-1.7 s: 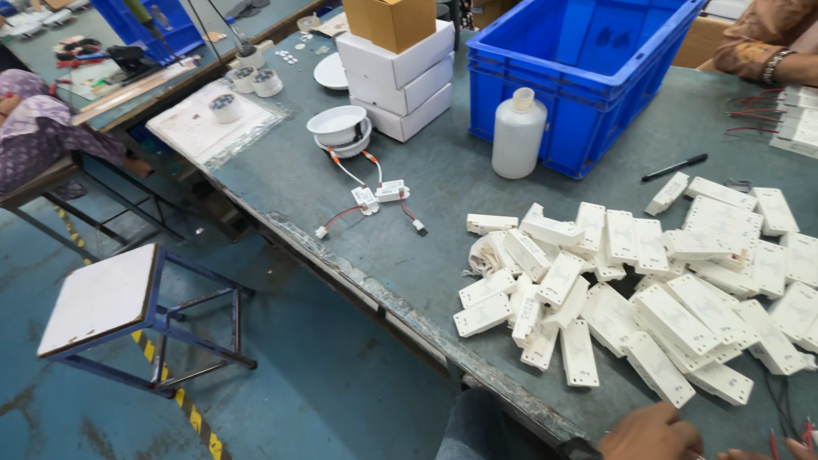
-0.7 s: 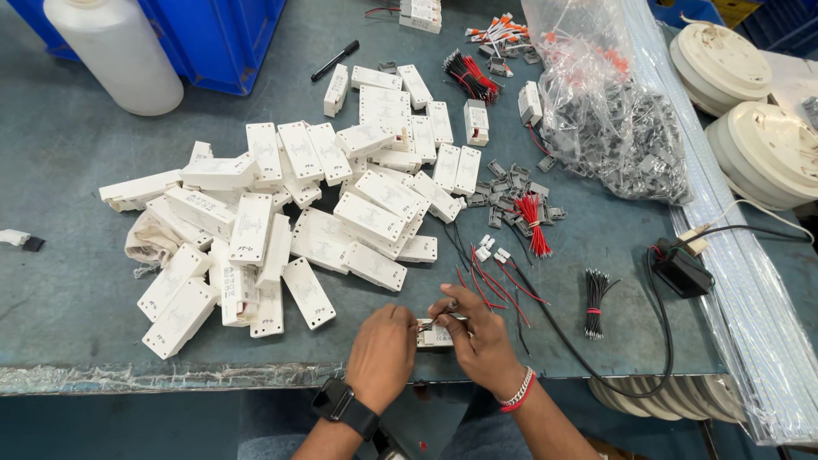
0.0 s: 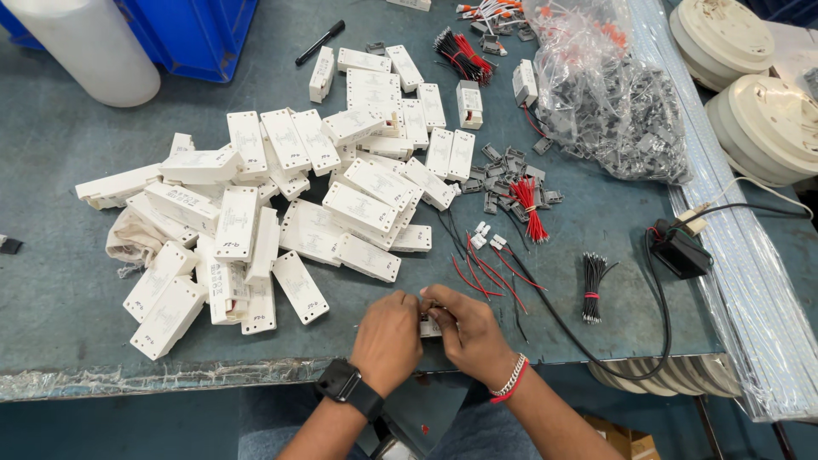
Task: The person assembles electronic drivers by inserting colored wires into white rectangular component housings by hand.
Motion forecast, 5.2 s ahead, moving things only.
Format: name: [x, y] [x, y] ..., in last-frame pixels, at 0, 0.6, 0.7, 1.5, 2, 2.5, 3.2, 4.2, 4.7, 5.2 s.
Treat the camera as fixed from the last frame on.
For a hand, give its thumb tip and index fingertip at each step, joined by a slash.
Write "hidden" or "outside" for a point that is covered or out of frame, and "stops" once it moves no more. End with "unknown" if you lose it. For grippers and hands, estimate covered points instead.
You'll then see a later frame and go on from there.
white rectangular driver housing: [431, 323] [447, 318] [448, 320] [444, 321] [445, 322] [436, 323] [428, 325] [428, 327] [418, 339] [405, 355]
thin metal screwdriver tool: [431, 304] [572, 236] [568, 240] [574, 257] stops
small grey plastic cover: hidden hidden hidden [492, 202] [473, 275] [442, 307] [420, 324] [429, 325] hidden hidden
left hand: [411, 321]/[413, 316] [409, 322]/[417, 315] [408, 322]/[416, 315] [404, 320]/[409, 311] [406, 322]/[410, 312] [403, 319]/[410, 311] [400, 320]/[405, 308] [416, 320]/[406, 294] unknown
right hand: [437, 312]/[427, 290] [560, 253]/[567, 228] [559, 258]/[565, 239] [489, 204]/[491, 204] [474, 287]/[468, 266] [442, 320]/[431, 291] [423, 339]/[412, 305] [430, 341]/[430, 304] unknown

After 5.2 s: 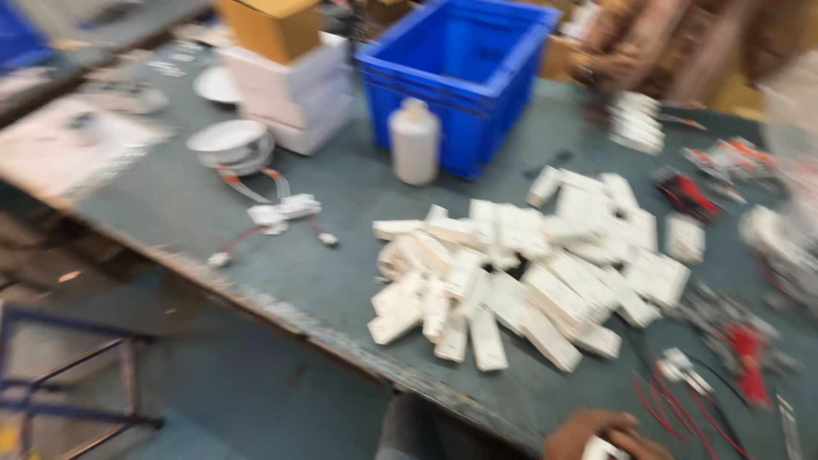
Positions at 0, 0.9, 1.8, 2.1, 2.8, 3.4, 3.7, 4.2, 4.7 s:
white rectangular driver housing: [603, 451] outside outside outside outside outside outside outside outside
left hand: [624, 445]/[626, 420] outside outside outside outside/[676, 457] outside outside outside [634, 456]/[622, 430]

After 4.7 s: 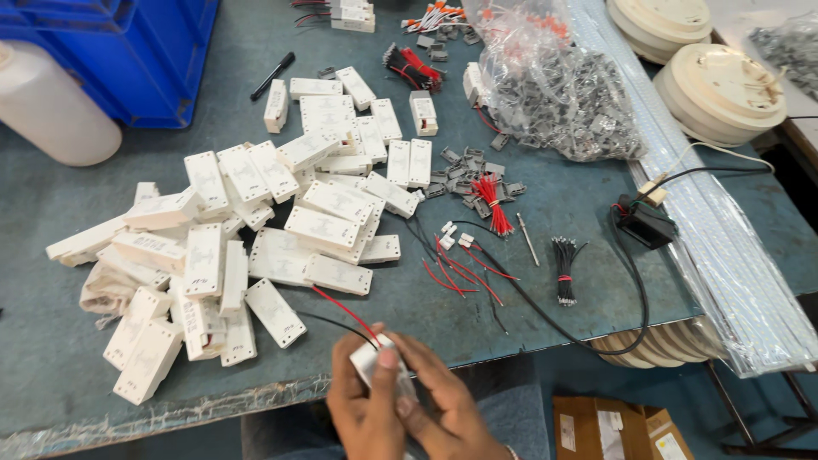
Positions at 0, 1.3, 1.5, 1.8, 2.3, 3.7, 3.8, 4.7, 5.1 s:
white rectangular driver housing: [381, 368] [464, 159] [452, 128] [446, 131] stops
white rectangular driver housing: [339, 275] [339, 275] [339, 275] [339, 275] [353, 285] [412, 327] [412, 327] [407, 320] [406, 320]
small grey plastic cover: [404, 387] hidden hidden hidden hidden [446, 111] stops
left hand: [389, 353]/[379, 331] [368, 320]/[363, 306] [367, 321]/[363, 307] [366, 322]/[362, 308] [363, 324]/[354, 305] [397, 345]/[383, 304] stops
right hand: [403, 403]/[395, 341] [461, 170]/[479, 157] [460, 136]/[481, 129] [414, 234]/[416, 216] [376, 299]/[380, 269] [443, 320]/[445, 317] [446, 319]/[446, 316] [457, 306]/[456, 304] [457, 307]/[456, 304]

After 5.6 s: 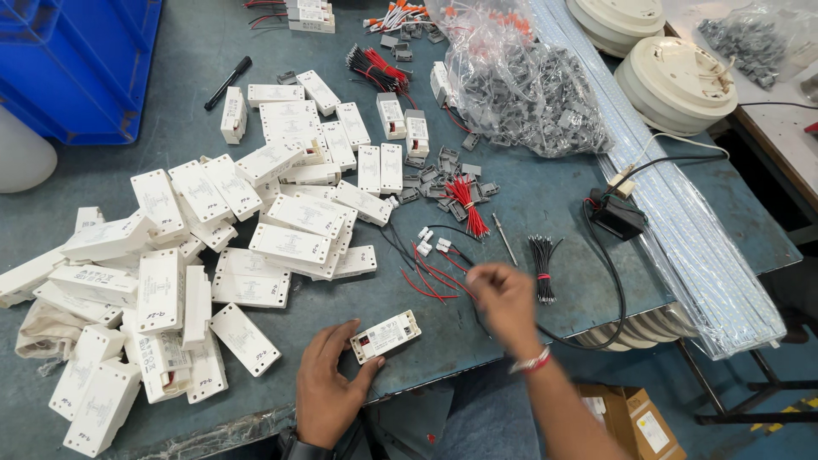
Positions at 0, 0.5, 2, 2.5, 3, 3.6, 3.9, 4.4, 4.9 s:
white rectangular driver housing: [386, 336] [384, 336] [385, 335] [385, 337] [385, 340] [385, 340] [385, 340] [383, 331] [407, 322]
thin metal screwdriver tool: [505, 239] [505, 239] [505, 239] [505, 239] [505, 239] [519, 233] [424, 314] hidden hidden
short black wire: hidden hidden hidden [323, 330] [331, 328] [335, 327] [327, 328] [331, 336] [340, 334]
short red wire: hidden [472, 226] [408, 284] [376, 319] [342, 358] [346, 348] [346, 351] [343, 349] [349, 359]
left hand: [378, 362]/[355, 322] [377, 362]/[355, 324] [368, 356]/[350, 330] [327, 357]/[338, 342] [338, 358]/[342, 354] [334, 351]/[337, 354] [331, 346]/[341, 350] [326, 355]/[338, 345] [337, 358]/[342, 354]
right hand: [472, 280]/[469, 277] [469, 214]/[478, 214] [418, 308]/[422, 308] [395, 353]/[396, 339] [461, 279]/[467, 266] [519, 242]/[514, 226] [421, 336]/[411, 307] [391, 354]/[394, 314] [412, 362]/[396, 304]

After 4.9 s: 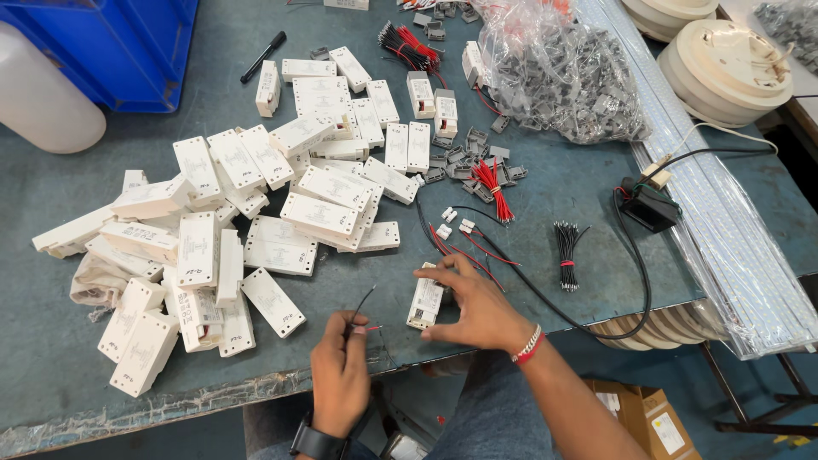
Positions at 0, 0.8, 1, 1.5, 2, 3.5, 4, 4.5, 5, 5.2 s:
white rectangular driver housing: [427, 298] [405, 305] [405, 307] [399, 313] [396, 314] [406, 303] [403, 307] stops
thin metal screwdriver tool: hidden [442, 288] [423, 279] [393, 298] [387, 301] [390, 300] [416, 288] [412, 294] stops
short black wire: [362, 304] [385, 306] [384, 307] [380, 314] hidden hidden hidden hidden hidden hidden
short red wire: [369, 328] [377, 317] [375, 318] [380, 319] hidden hidden hidden [383, 315] stops
left hand: [359, 327]/[363, 324] [377, 319]/[368, 322] [377, 320]/[369, 322] [378, 319]/[370, 322] [380, 318]/[373, 322] [383, 315]/[376, 318] [382, 309]/[376, 315] [378, 333]/[381, 316] [382, 322]/[382, 324] [382, 321]/[382, 321]
right hand: [430, 336]/[418, 279] [456, 265]/[438, 278] [420, 282]/[422, 271] [400, 296]/[401, 286] [396, 300]/[391, 290] [402, 307]/[390, 294] [407, 290]/[412, 281] [406, 294]/[413, 282] [405, 296]/[410, 285] [405, 298]/[407, 288]

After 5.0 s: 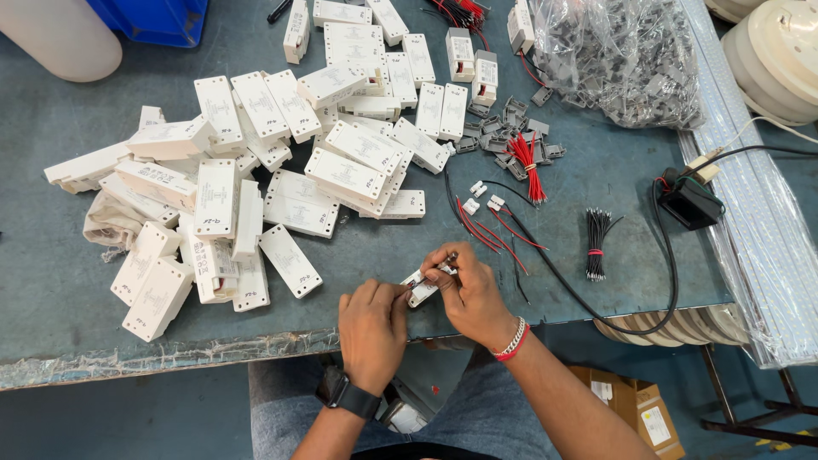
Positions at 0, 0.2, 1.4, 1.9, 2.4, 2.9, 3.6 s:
white rectangular driver housing: [424, 282] [424, 283] [426, 275] [418, 278] [413, 282] [398, 303] [399, 303]
thin metal screwdriver tool: [436, 268] [435, 270] [565, 198] [563, 206] [561, 213] stops
small grey plastic cover: hidden hidden hidden hidden [451, 252] [403, 295] [393, 301]
short red wire: [408, 287] [410, 286] [402, 286] [389, 285] [389, 290] [384, 295] hidden
left hand: [404, 294]/[404, 295] [404, 292]/[404, 293] [396, 292]/[393, 288] [383, 293]/[381, 286] [373, 294]/[381, 291] [378, 299]/[378, 291] [371, 298]/[373, 289]
right hand: [431, 270]/[439, 260] [431, 272]/[436, 262] [563, 204]/[572, 191] [502, 163]/[513, 160] [446, 266]/[440, 242] [400, 318]/[409, 303] [391, 315]/[385, 286]

